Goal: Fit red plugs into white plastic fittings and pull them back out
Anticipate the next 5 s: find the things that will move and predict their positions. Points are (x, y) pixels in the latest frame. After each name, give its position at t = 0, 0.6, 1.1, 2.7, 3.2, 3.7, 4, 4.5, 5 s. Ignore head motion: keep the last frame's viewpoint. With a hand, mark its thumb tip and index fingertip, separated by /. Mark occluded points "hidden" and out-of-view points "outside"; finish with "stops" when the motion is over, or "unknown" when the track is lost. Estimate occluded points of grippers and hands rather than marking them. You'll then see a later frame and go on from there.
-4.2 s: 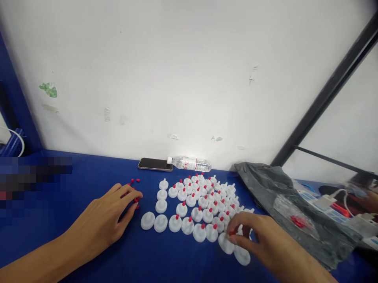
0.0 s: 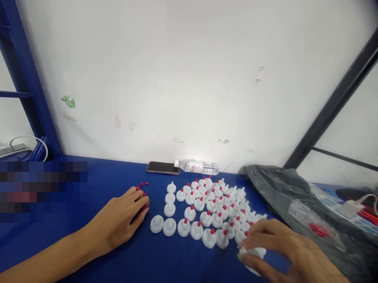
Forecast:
white plastic fitting: (250, 253) (236, 256) stops
white plastic fitting: (241, 237) (241, 237) (249, 235) hidden (262, 212) (250, 229) (246, 239) (242, 243) (242, 243)
small red plug: hidden (246, 233) (252, 223) hidden hidden hidden hidden hidden hidden
left hand: (144, 205)/(145, 211) (144, 205)/(146, 210) (139, 195)/(148, 195) unknown
right hand: (243, 255)/(239, 259) (252, 241)/(243, 237) (251, 225)/(253, 230) unknown

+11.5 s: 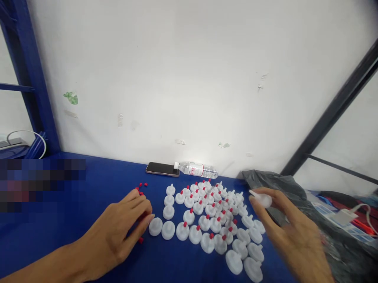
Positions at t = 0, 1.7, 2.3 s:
left hand: (148, 211)/(143, 226) (143, 213)/(143, 220) (142, 213)/(145, 217)
right hand: (255, 197)/(254, 194) (237, 209)/(232, 212) (234, 212)/(225, 208)

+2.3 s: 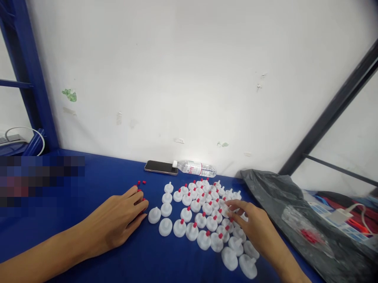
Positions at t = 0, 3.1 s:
left hand: (140, 210)/(143, 214) (141, 195)/(144, 198)

